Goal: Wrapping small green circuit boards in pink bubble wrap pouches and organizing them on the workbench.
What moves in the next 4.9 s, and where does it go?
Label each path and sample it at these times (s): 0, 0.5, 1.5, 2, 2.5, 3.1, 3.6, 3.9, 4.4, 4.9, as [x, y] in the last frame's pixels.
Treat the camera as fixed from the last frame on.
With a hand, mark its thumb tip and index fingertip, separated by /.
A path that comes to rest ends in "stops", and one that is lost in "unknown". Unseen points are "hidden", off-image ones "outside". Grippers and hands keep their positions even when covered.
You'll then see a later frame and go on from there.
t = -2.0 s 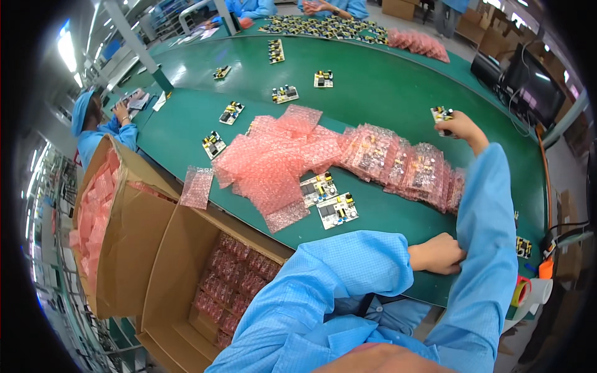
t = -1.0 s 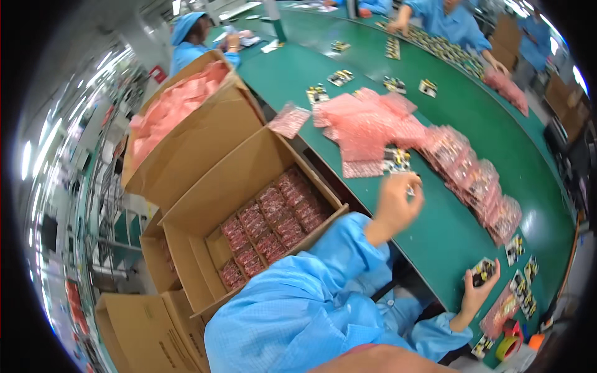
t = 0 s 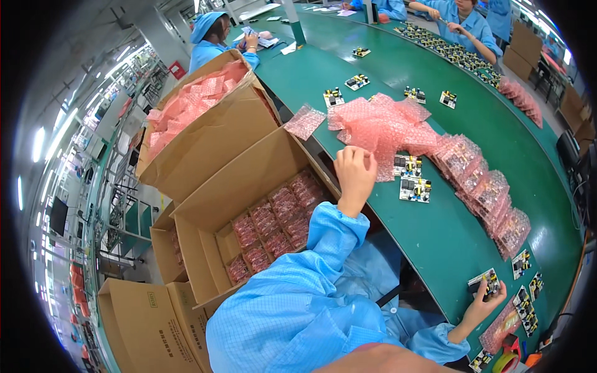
small circuit board: [484, 284] [490, 295] [465, 303] [465, 269] [455, 270] [452, 266] [453, 260] [454, 256] [462, 253] [509, 225]
pink bubble wrap pouch: [375, 157] [469, 249] [439, 245] [442, 242] [445, 244] [449, 254] [454, 255] [453, 254] [463, 253] [509, 225]
left hand: [373, 158]/[369, 157] [451, 241]/[448, 239] [441, 258]/[444, 253] [443, 252]/[446, 249] [444, 252]/[447, 249] [446, 259]/[449, 255] [450, 260]/[455, 258] [451, 263]/[456, 259] [462, 235]/[468, 210] [436, 226]/[441, 223]
right hand: [489, 283]/[500, 281] [497, 304]/[497, 303] [467, 318]/[476, 308] [461, 286]/[472, 279] [452, 286]/[466, 276] [453, 277]/[462, 270] [454, 273]/[464, 264] [454, 268]/[465, 257] [459, 267]/[470, 248] [518, 226]/[516, 214]

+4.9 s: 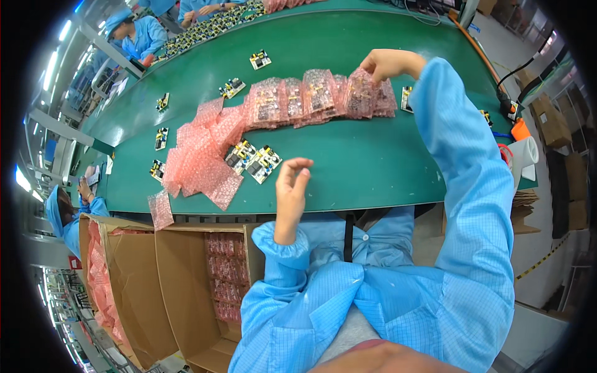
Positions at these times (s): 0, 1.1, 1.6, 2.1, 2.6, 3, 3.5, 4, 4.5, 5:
small circuit board: [485, 117] [434, 86] [390, 167] [387, 171] [388, 175] [394, 179] [399, 183] [402, 177] [405, 182] [409, 173]
pink bubble wrap pouch: hidden [210, 176] [210, 176] [210, 176] [210, 176] [208, 177] [209, 183] [205, 183] [339, 148] [351, 157]
left hand: [304, 170]/[305, 162] [230, 176]/[216, 167] [230, 191]/[220, 190] [219, 189]/[212, 188] [234, 193]/[229, 194] [223, 193]/[219, 191] [227, 194]/[216, 188] [216, 186]/[212, 187] [298, 134]/[300, 133] [359, 180]/[355, 170]
right hand: [372, 83]/[361, 79] [441, 96]/[448, 76] [390, 186]/[407, 150] [390, 187]/[386, 151] [389, 162]/[392, 144] [403, 166]/[401, 156] [416, 171]/[411, 165] [420, 173]/[418, 162] [420, 182]/[414, 169] [425, 179]/[420, 163]

